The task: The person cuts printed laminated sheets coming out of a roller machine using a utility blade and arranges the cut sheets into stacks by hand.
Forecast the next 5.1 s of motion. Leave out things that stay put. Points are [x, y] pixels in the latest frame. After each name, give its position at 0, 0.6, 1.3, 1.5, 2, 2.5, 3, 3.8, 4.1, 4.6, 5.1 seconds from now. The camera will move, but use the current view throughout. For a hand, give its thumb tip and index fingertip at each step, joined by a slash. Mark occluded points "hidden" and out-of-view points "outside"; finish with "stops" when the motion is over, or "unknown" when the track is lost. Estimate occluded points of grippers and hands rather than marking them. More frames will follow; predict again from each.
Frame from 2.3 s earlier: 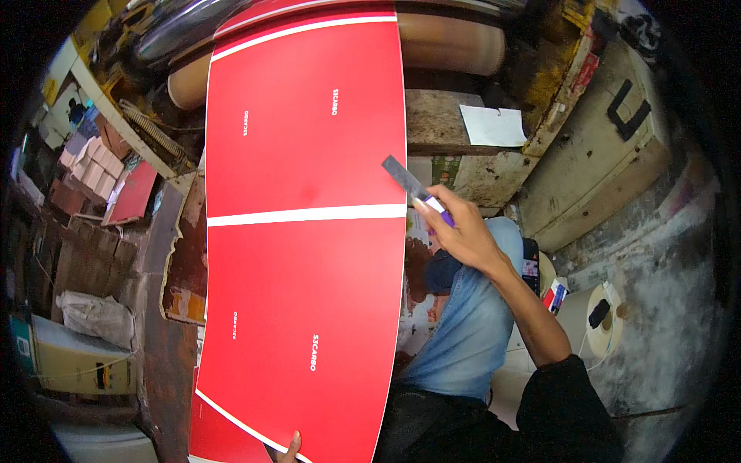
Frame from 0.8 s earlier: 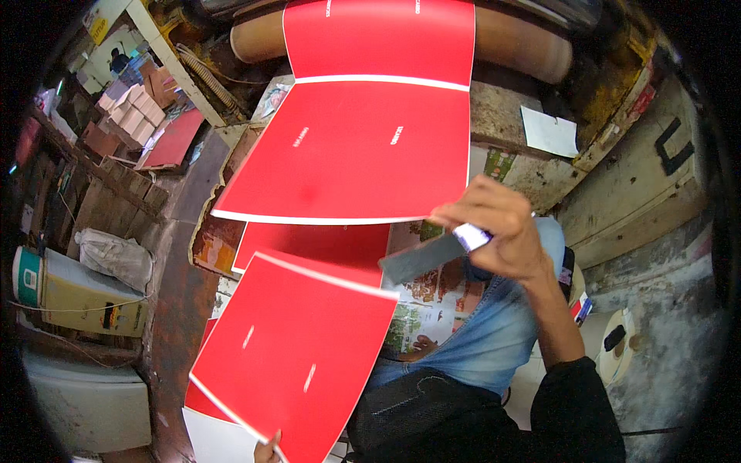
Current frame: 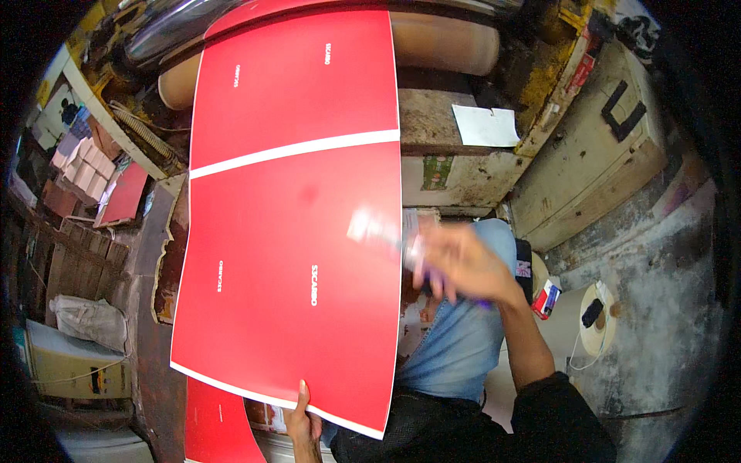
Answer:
utility blade with purple handle: [411, 251] [423, 196] [389, 196] [381, 224] [387, 288] [422, 347] [546, 289] [448, 199] [440, 222] [423, 200] [411, 299]
red laminated sheet: [292, 278] [294, 322] [279, 376] [272, 342] [268, 307] hidden hidden hidden hidden hidden hidden
red laminated sheet: [296, 79] [295, 101] [291, 145] [303, 151] [297, 185] [335, 214] [306, 256] [302, 318] [299, 334] [283, 376] [278, 306]
red laminated sheet: hidden hidden [273, 47] [284, 67] [241, 86] [387, 64] [337, 79] [323, 99] [316, 117] [421, 141] [451, 172]
red laminated sheet: hidden hidden hidden hidden hidden hidden hidden hidden hidden [348, 32] [363, 45]
left hand: [303, 386]/[294, 371] [302, 422]/[292, 408] [286, 453]/[272, 440] [280, 413]/[265, 401] [349, 316]/[294, 306] [287, 311]/[297, 289] [287, 362]/[289, 350] [293, 425]/[285, 408] [294, 435]/[293, 422] [279, 450]/[276, 442] [274, 317]/[271, 309]
right hand: [417, 254]/[404, 242] [420, 191]/[416, 182] [404, 195]/[377, 186] [395, 226]/[372, 212] [397, 284]/[373, 270] [429, 342]/[407, 325] [545, 289]/[545, 280] [449, 195]/[441, 180] [439, 229]/[443, 222] [429, 198]/[413, 188] [424, 292]/[401, 276]

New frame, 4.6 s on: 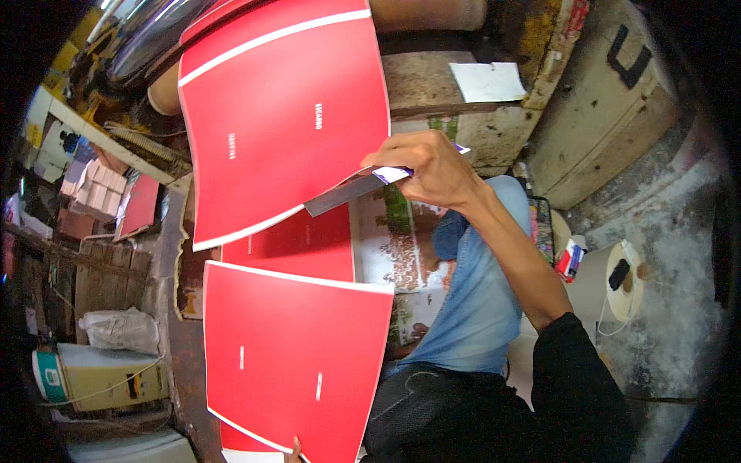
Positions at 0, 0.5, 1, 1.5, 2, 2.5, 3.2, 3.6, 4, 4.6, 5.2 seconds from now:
utility blade with purple handle: [387, 176] [389, 283] [423, 257] [407, 107] [403, 111] [396, 133] [440, 191] [567, 217] [565, 195] [568, 193] [420, 128]
red laminated sheet: [294, 365] [279, 297] hidden hidden hidden hidden hidden hidden hidden hidden hidden
red laminated sheet: [287, 127] [339, 151] [303, 197] [286, 238] [284, 288] [283, 275] [326, 257] [326, 257] hidden hidden hidden
red laminated sheet: [269, 23] [292, 30] [281, 40] [273, 52] [272, 71] [279, 88] [326, 109] [304, 151] [300, 175] [310, 225] [298, 278]
red laminated sheet: hidden hidden hidden hidden hidden hidden outside [298, 21] [298, 25] [306, 43] [277, 64]
left hand: [293, 438]/[292, 429] [275, 308]/[274, 301] [325, 312]/[318, 303] [323, 355]/[315, 340] [308, 395]/[298, 376] [299, 333]/[292, 325] [388, 272]/[358, 233] [302, 252]/[309, 240] [301, 290]/[307, 275] [311, 342]/[314, 327] [298, 384]/[293, 369]
right hand: [395, 173]/[373, 165] [404, 274]/[375, 260] [426, 273]/[405, 252] [399, 89]/[394, 92] [372, 122]/[380, 120] [362, 152]/[369, 151] [406, 205]/[408, 210] [559, 212]/[563, 202] [564, 191]/[565, 189] [549, 207]/[561, 201] [417, 113]/[411, 106]

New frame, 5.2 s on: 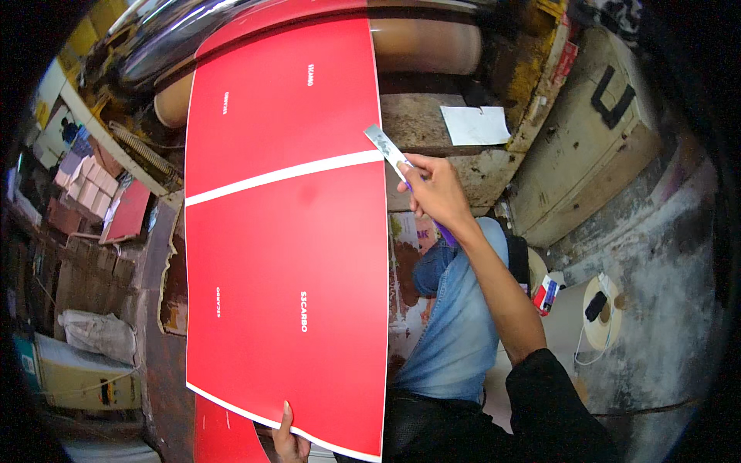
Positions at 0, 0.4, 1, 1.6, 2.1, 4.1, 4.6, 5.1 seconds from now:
utility blade with purple handle: [406, 177] [389, 191] [379, 212] [372, 310] [538, 233] hidden hidden [394, 357]
red laminated sheet: [287, 307] [282, 336] [283, 359] [264, 318] hidden hidden hidden hidden
red laminated sheet: [280, 102] [268, 121] [297, 155] [295, 194] [295, 226] [305, 278] [297, 320] [295, 436]
red laminated sheet: hidden hidden [281, 63] [297, 72] [306, 73] [312, 125] [293, 168] [284, 224]
red laminated sheet: hidden hidden hidden hidden hidden [306, 22] [288, 45] [270, 93]
left hand: [285, 405]/[280, 391] [276, 426]/[271, 413] [287, 426]/[281, 416] [268, 321]/[270, 323] [292, 317]/[293, 305] [281, 450]/[281, 436] [283, 462]/[283, 454] outside
right hand: [405, 165]/[400, 156] [383, 192]/[385, 176] [388, 213]/[364, 206] [384, 305]/[357, 287] [513, 235]/[529, 238] unknown

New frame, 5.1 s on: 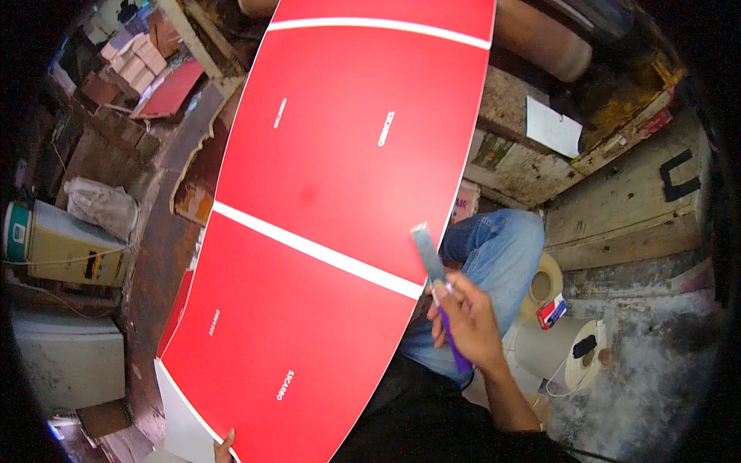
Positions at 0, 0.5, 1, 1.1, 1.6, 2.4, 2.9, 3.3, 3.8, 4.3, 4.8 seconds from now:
utility blade with purple handle: [441, 295] [391, 367] [336, 345] [326, 367] [352, 405] [453, 213] [435, 251] [461, 277] [505, 91] [491, 99] [480, 107]
red laminated sheet: [272, 353] [241, 380] [222, 375] [233, 333] hidden hidden hidden hidden hidden hidden hidden
red laminated sheet: [347, 133] [318, 176] [169, 279] [159, 291] [287, 270] [273, 302] [270, 255] [244, 257] hidden hidden hidden
red laminated sheet: [384, 9] [379, 38] [128, 174] [120, 175] [342, 39] [314, 91] [298, 122] [324, 135] [326, 167] [315, 208] [299, 200]
red laminated sheet: hidden hidden hidden hidden hidden outside outside outside outside [381, 3] [363, 13]
left hand: [229, 427]/[231, 421] [204, 443]/[205, 433] [209, 433]/[207, 422] [215, 400]/[215, 390] [248, 356]/[248, 337] [236, 383]/[233, 370] [244, 298]/[242, 291] [319, 252]/[321, 231] [319, 297]/[313, 273] [281, 323]/[274, 301] [304, 265]/[305, 265]
right hand: [443, 283]/[437, 287] [386, 344]/[382, 333] [339, 341]/[292, 309] [329, 361]/[285, 329] [352, 403]/[334, 386] [420, 195]/[420, 206] [390, 250]/[396, 253] [434, 280]/[436, 276] [499, 70]/[492, 73] [463, 81]/[467, 91] [445, 99]/[451, 106]

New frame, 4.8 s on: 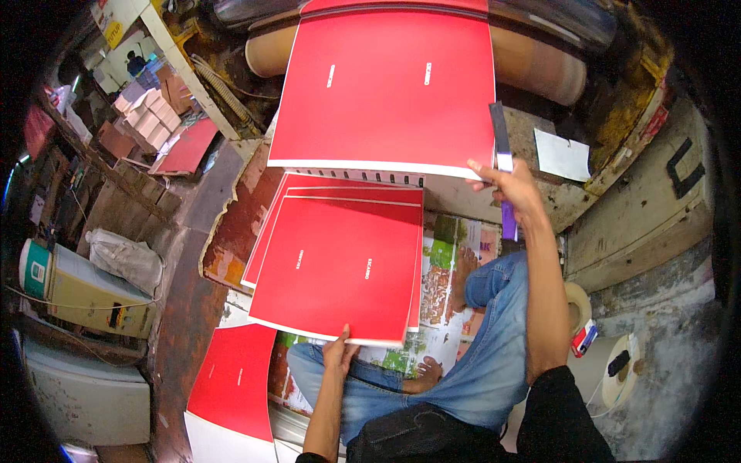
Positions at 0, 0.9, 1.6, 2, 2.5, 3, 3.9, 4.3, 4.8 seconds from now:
utility blade with purple handle: [505, 168] [507, 242] [552, 233] [544, 112] [529, 129] [511, 153] [506, 201] [517, 227] [533, 97]
red laminated sheet: [338, 266] [335, 265] [324, 293] hidden hidden hidden hidden hidden hidden
red laminated sheet: [384, 83] [434, 139] [404, 160] [399, 197] [389, 229] [355, 291] [344, 255] [379, 257] [379, 257]
red laminated sheet: hidden [417, 25] [414, 24] [415, 29] [411, 50] [407, 76] [416, 110] [416, 125] [398, 158]
red laminated sheet: hidden hidden hidden hidden hidden hidden hidden [440, 14] [420, 25]
left hand: [349, 328]/[349, 328] [390, 308]/[350, 288] [400, 272]/[387, 256] [393, 311]/[385, 296] [379, 342]/[374, 326] [325, 384]/[318, 366] [400, 299]/[350, 286] [429, 227]/[433, 211] [424, 256]/[422, 247]
right hand: [473, 166]/[477, 169] [475, 246]/[476, 247] [528, 251]/[527, 251] [546, 93]/[536, 98] [521, 107]/[515, 119] [486, 152]/[494, 157] [487, 220]/[492, 224] [512, 254]/[508, 254] [533, 84]/[526, 82]

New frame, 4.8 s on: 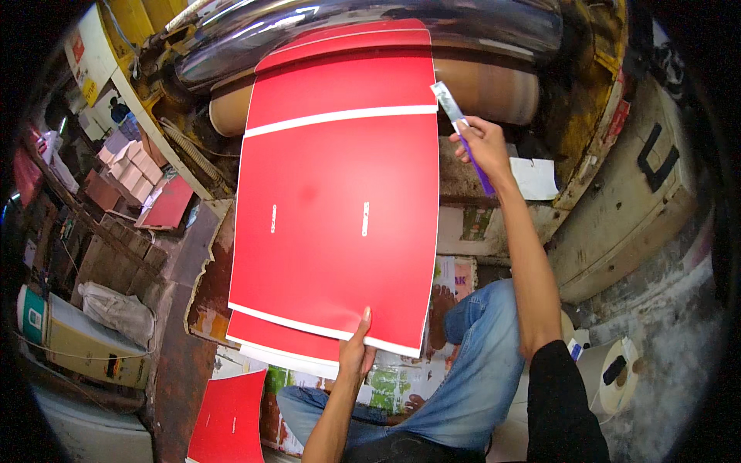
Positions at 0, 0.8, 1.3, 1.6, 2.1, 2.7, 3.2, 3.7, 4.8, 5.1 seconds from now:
utility blade with purple handle: [463, 137] [436, 164] [425, 178] [433, 200] [435, 222] [429, 260] [425, 253] [448, 158] [436, 180] [442, 202]
red laminated sheet: [336, 222] [332, 271] [305, 313] [305, 290] [332, 278] [332, 278] [332, 278] hidden hidden hidden
red laminated sheet: [342, 83] [339, 101] [341, 118] [341, 125] [362, 139] [361, 173] [339, 205] [333, 243] [312, 295] [319, 286]
red laminated sheet: hidden hidden hidden hidden hidden [373, 57] [352, 71] [343, 81] [358, 121] [366, 132]
left hand: [365, 315]/[366, 304] [354, 368]/[343, 354] [323, 381]/[316, 373] [322, 346]/[315, 345] [325, 337]/[322, 326] [346, 433]/[381, 404] [349, 303]/[336, 291] [336, 337]/[330, 325] [315, 346]/[307, 343] [353, 349]/[310, 334]
right hand: [461, 123]/[456, 122] [443, 160]/[417, 138] [436, 178]/[417, 168] [440, 205]/[421, 192] [436, 232]/[430, 217] [433, 279]/[437, 268] [438, 253]/[428, 250] [445, 141]/[442, 146] [436, 189]/[428, 170] [437, 212]/[433, 197]

